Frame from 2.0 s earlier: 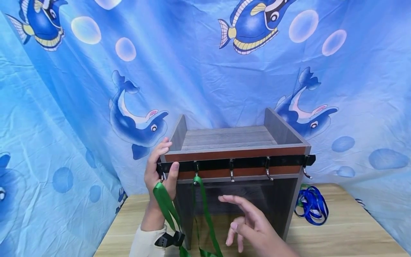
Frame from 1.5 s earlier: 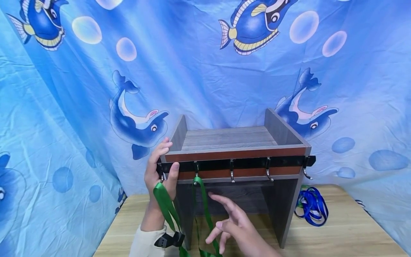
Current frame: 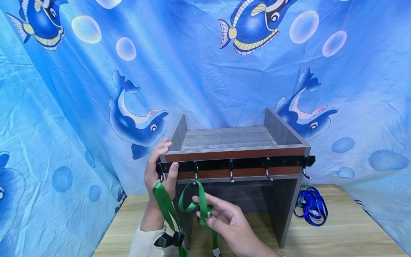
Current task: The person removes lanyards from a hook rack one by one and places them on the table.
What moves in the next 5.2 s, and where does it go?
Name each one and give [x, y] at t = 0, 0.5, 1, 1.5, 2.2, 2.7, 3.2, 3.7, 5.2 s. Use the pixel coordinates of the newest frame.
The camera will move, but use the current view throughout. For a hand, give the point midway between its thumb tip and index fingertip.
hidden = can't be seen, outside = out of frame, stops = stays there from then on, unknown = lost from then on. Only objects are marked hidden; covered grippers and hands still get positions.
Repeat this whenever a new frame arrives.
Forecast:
green lanyard: [201, 208] [211, 219] [220, 221] [233, 220] [260, 215] [289, 216] [317, 208] [320, 193] [354, 201]
right hand: [199, 206] [207, 205] [219, 199] [235, 198] [274, 198] [309, 194] [347, 183] [347, 170] [384, 175]

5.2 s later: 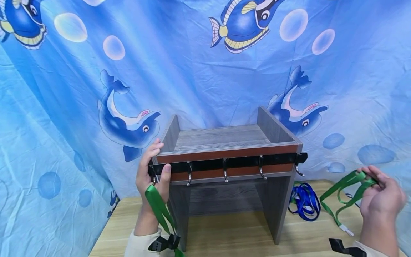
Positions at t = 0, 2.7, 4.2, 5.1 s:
green lanyard: [345, 196] [358, 221] stops
right hand: [373, 169] [353, 178] [287, 199] [228, 218]

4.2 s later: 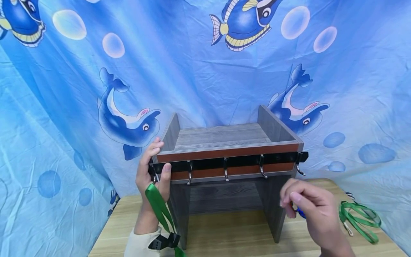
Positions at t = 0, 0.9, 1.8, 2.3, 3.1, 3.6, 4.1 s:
green lanyard: [162, 213] [162, 213] [162, 213] [162, 213] [163, 209] [173, 205] [179, 209]
right hand: [288, 198] [229, 217] [182, 238] [167, 241] [160, 234] [171, 217] [175, 220]

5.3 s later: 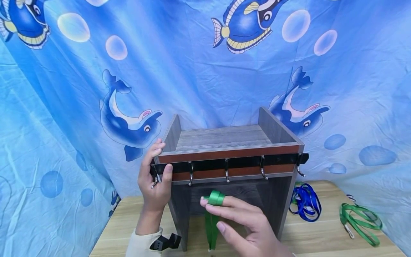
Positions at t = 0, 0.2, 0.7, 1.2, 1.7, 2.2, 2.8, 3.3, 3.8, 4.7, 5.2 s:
green lanyard: [212, 216] [220, 216] [228, 218] [243, 211] [253, 212] [270, 211] [291, 211] [326, 207] [345, 199] [366, 219] [355, 230]
right hand: [209, 218] [218, 215] [230, 213] [248, 205] [261, 203] [277, 199] [302, 197] [336, 188] [360, 176] [355, 183] unknown

